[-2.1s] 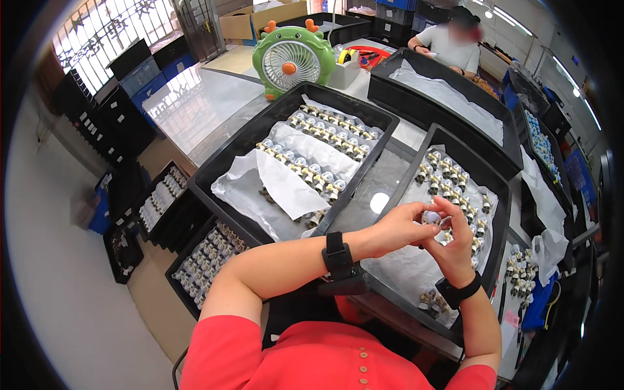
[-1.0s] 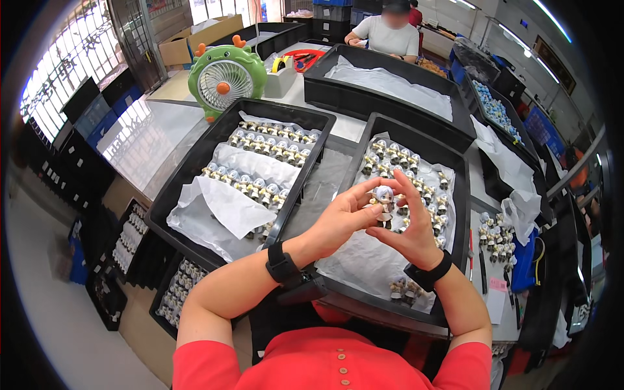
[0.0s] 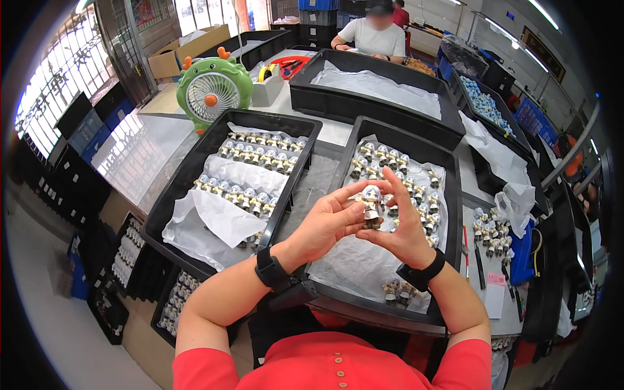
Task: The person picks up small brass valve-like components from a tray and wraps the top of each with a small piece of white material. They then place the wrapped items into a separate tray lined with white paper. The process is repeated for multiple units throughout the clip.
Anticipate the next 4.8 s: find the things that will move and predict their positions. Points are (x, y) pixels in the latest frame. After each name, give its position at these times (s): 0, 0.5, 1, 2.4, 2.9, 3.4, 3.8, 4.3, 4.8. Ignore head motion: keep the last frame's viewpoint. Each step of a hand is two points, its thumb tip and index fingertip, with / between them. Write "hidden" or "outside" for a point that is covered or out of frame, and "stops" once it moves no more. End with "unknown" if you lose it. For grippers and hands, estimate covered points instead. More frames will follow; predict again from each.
small white and gold figurine: (371, 206) (370, 206) (369, 205) (361, 211) (362, 210) (364, 208) (356, 208) (236, 236) hidden
left hand: (361, 202)/(372, 183) (360, 201)/(371, 184) (356, 198)/(369, 185) (357, 197)/(378, 195) (360, 197)/(382, 190) (359, 194)/(381, 190) (363, 194)/(372, 186) (245, 247)/(260, 232) (193, 230)/(207, 207)
right hand: (360, 238)/(386, 169) (360, 236)/(389, 168) (359, 235)/(388, 167) (355, 241)/(382, 173) (356, 239)/(384, 171) (361, 237)/(386, 173) (366, 231)/(392, 167) (377, 216)/(399, 162) (381, 211)/(398, 163)

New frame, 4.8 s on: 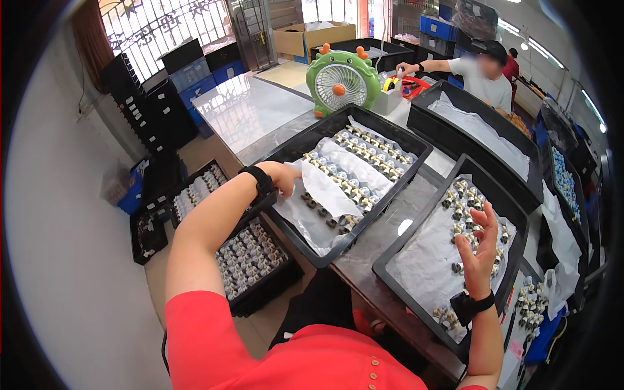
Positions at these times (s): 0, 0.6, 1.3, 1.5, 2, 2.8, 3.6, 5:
small white and gold figurine: (459, 267) (459, 267) (459, 267) (459, 267) (461, 262) (453, 229) (449, 231) (448, 230)
left hand: (286, 195)/(305, 181) (297, 188)/(293, 182) (311, 170)/(310, 170) (388, 225)/(402, 221) outside (448, 240)/(447, 227) stops
right hand: (460, 239)/(487, 203) (459, 239)/(478, 205) (470, 231)/(477, 212) (458, 262)/(464, 248) (454, 275)/(462, 258) (436, 255)/(462, 208) (433, 256)/(459, 209) (431, 257)/(460, 209)

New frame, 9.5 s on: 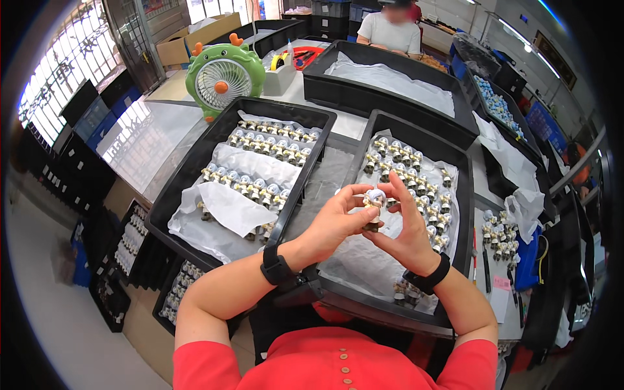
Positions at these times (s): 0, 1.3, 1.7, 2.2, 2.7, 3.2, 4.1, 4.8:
small white and gold figurine: (373, 208) (373, 216) (376, 208) (374, 208) (373, 208) (370, 201) (353, 189) (264, 191)
left hand: (375, 208)/(373, 190) (373, 204)/(384, 201) (380, 216)/(391, 196) (363, 192)/(389, 196) (362, 191)/(388, 197) (359, 186)/(380, 189) (348, 191)/(353, 175) (266, 208)/(278, 169)
right hand: (369, 233)/(392, 173) (368, 235)/(382, 181) (370, 230)/(397, 174) (368, 238)/(383, 185) (367, 239)/(380, 187) (373, 225)/(387, 187) (362, 217)/(369, 209) (385, 217)/(388, 217)

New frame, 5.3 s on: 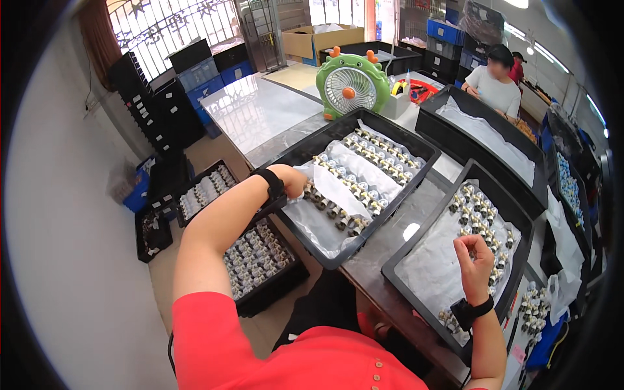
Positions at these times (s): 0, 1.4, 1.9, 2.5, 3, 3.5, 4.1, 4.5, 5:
white tissue paper sheet: (338, 192) (338, 192) (342, 204) (324, 200) (326, 204) (326, 204) (318, 196) stops
left hand: (287, 194)/(301, 189) (306, 170)/(319, 151) (320, 178)/(319, 177) (321, 242)/(341, 235) (305, 231)/(310, 227) (299, 201)/(293, 194) (325, 240)/(329, 226) (377, 217)/(382, 209) (454, 243)/(460, 243)

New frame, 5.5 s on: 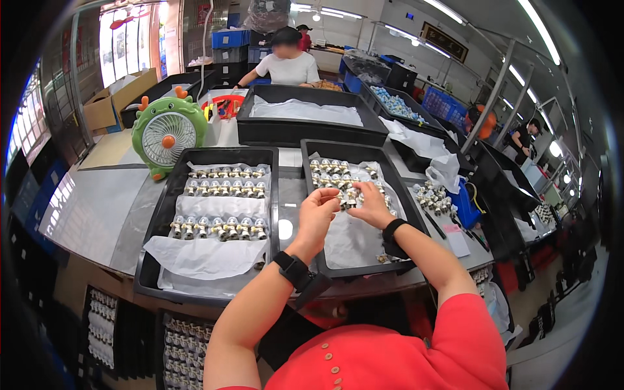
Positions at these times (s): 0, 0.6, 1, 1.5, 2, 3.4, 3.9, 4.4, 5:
small white and gold figurine: (349, 197) (340, 184) (331, 184) (327, 184) (329, 182) (331, 198) stops
left hand: (337, 200)/(337, 191) (345, 196)/(331, 168) (338, 195)/(322, 169) (328, 189)/(315, 169) (325, 181)/(317, 170) (326, 189)/(333, 186) (320, 185)/(334, 182) (319, 186)/(333, 182) (316, 187)/(329, 182)
right hand: (351, 210)/(354, 186) (341, 206)/(345, 169) (333, 205)/(334, 170) (328, 207)/(330, 168) (329, 204)/(334, 164) (334, 218)/(338, 171) (333, 221)/(335, 169) (334, 220)/(333, 171) (334, 217)/(332, 176)

